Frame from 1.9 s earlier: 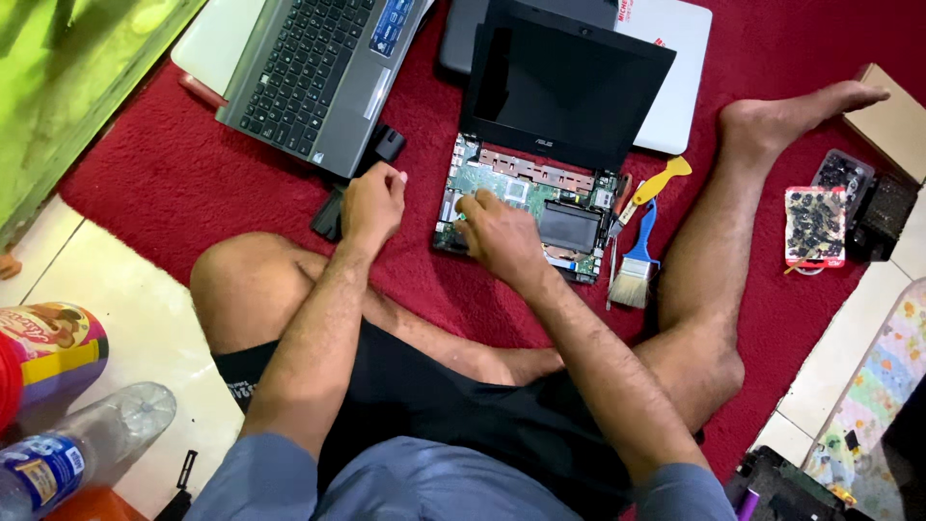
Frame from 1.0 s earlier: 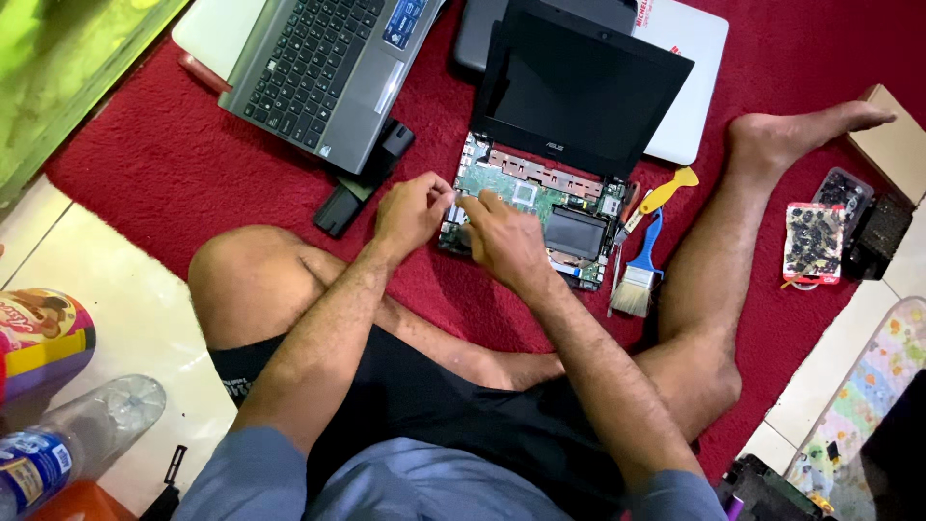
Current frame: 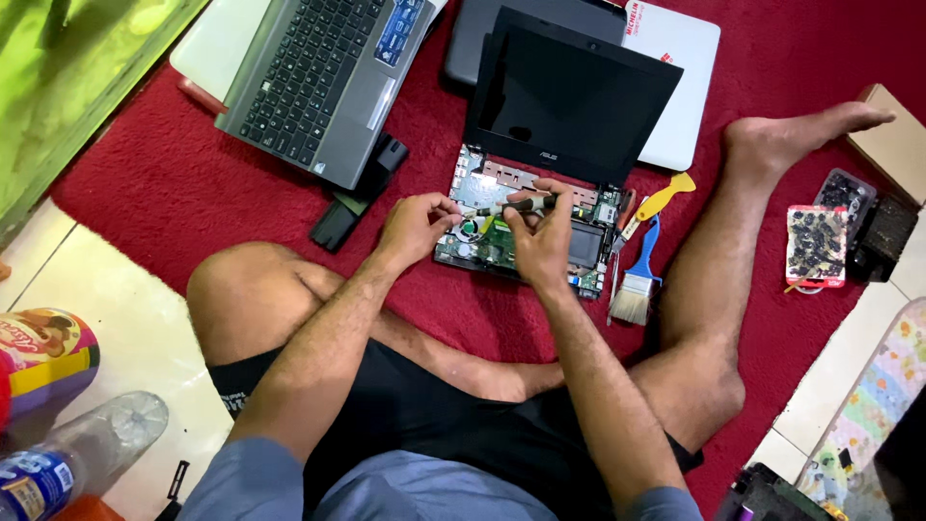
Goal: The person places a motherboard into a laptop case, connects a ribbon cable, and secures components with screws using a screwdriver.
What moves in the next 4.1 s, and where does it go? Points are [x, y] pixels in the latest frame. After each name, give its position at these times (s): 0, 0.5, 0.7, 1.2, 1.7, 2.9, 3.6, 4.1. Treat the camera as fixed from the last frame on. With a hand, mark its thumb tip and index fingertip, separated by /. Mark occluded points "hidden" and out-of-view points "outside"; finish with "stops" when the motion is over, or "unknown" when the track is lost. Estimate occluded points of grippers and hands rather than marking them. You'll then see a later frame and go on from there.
black and silver screwdriver: [515, 207] [520, 200] [516, 191] [475, 177] [467, 178] hidden hidden hidden
left hand: [457, 221]/[461, 214] [460, 219]/[462, 212] [459, 220]/[462, 211] [446, 226]/[459, 183] [446, 225]/[457, 185] [404, 211]/[407, 208] [444, 207]/[438, 214] [454, 222]/[450, 227]
right hand: [512, 211]/[542, 184] [514, 200]/[543, 178] [506, 196]/[529, 169] [470, 183]/[479, 165] [460, 187]/[464, 170] [462, 188]/[451, 160] [454, 183]/[457, 172] [445, 190]/[443, 176]

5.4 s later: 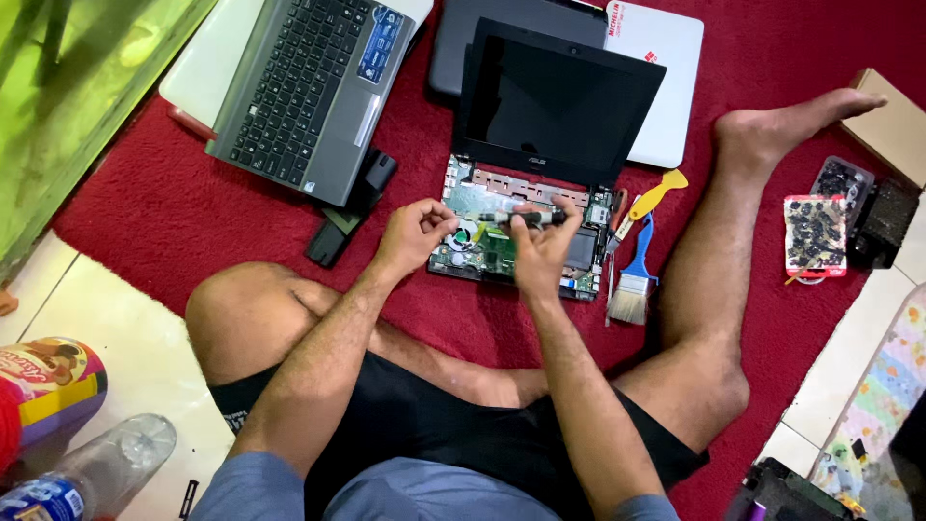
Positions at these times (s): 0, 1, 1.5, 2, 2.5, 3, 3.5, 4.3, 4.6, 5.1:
black and silver screwdriver: [517, 217] [514, 215] [515, 216] [512, 207] [483, 143] [472, 130] [461, 130] hidden hidden hidden
left hand: [455, 227]/[453, 219] [455, 221]/[454, 215] [453, 220]/[451, 213] [457, 221]/[456, 211] [435, 230]/[444, 205] [436, 232]/[446, 212] [436, 232]/[447, 212] [446, 253]/[452, 230] [381, 217]/[384, 209] [391, 226]/[392, 225]
right hand: [520, 221]/[556, 198] [520, 216]/[554, 205] [517, 216]/[551, 203] [510, 208]/[542, 190] [473, 149]/[488, 129] [465, 134]/[474, 113] [456, 141]/[454, 120] [447, 139]/[446, 112] [446, 140]/[449, 120] [451, 145]/[432, 103]

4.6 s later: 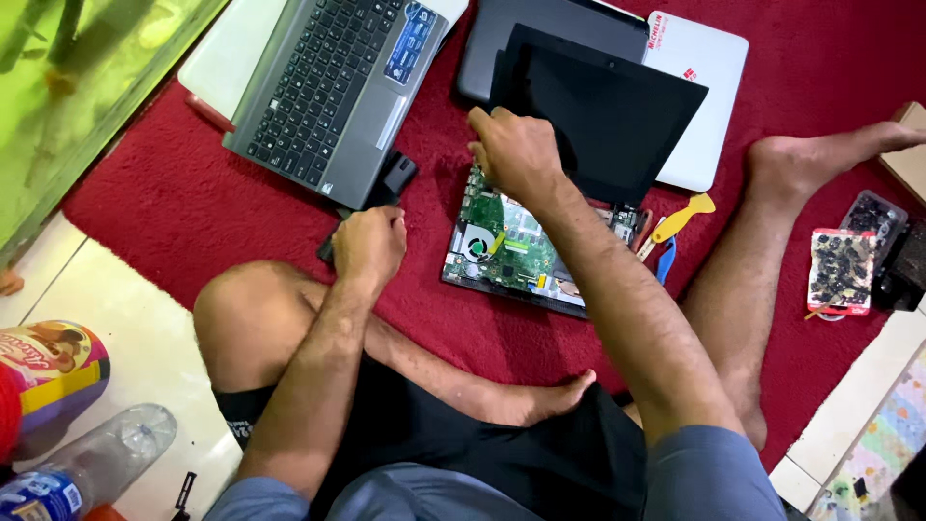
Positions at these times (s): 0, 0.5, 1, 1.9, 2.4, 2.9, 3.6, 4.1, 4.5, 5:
black and silver screwdriver: hidden hidden hidden [575, 201] [574, 313] [573, 296] [577, 296] [603, 277] [599, 217] [600, 218]
left hand: [399, 224]/[402, 215] [409, 232]/[410, 230] [413, 231]/[408, 234] [481, 261]/[483, 257] [508, 315]/[510, 306] [513, 290]/[515, 284] [513, 290]/[514, 285] [516, 293]/[508, 247] [511, 299]/[512, 256] [510, 299]/[513, 257]
right hand: [475, 152]/[480, 132] [479, 158]/[464, 114] [484, 161]/[480, 122] [550, 206]/[573, 187] [580, 312]/[608, 305] [577, 296]/[605, 291] [581, 296]/[609, 292] [600, 278]/[629, 276] [595, 220]/[611, 213] [590, 220]/[605, 209]

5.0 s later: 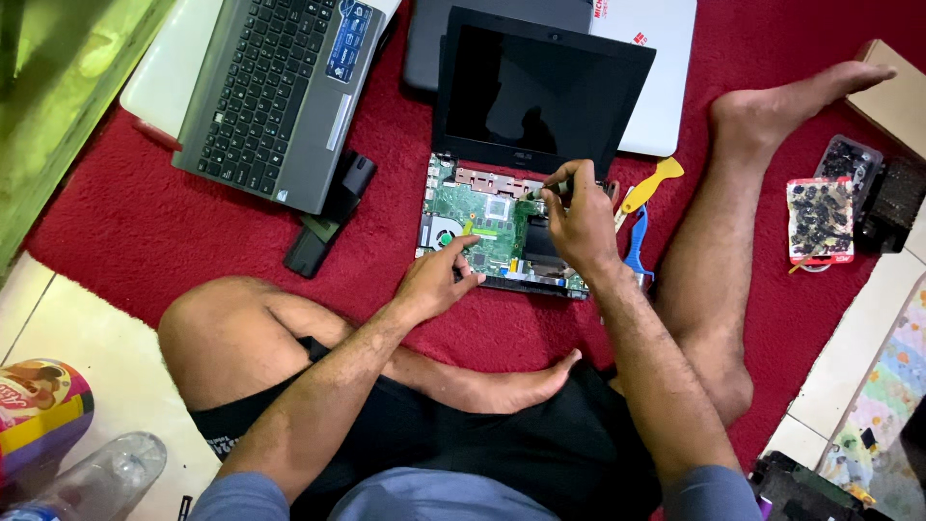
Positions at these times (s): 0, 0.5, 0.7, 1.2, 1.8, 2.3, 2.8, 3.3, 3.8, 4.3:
black and silver screwdriver: [553, 190] [541, 186] [532, 185] hidden hidden hidden [528, 193] [502, 313] [496, 323] [506, 325]
left hand: [478, 284]/[478, 242] [476, 285]/[478, 244] [477, 284]/[479, 246] [478, 283]/[478, 245] [476, 285]/[482, 247] [476, 286]/[480, 246] [476, 285]/[480, 247] [417, 226]/[420, 209] [337, 216]/[353, 218] [309, 197]/[311, 198]
right hand: [544, 193]/[557, 180] [532, 194]/[537, 176] [532, 191]/[534, 180] [535, 196]/[525, 146] [535, 189]/[537, 165] [528, 187]/[530, 174] [536, 193]/[530, 173] [514, 323]/[511, 310] [503, 315]/[506, 306] [520, 298]/[523, 283]

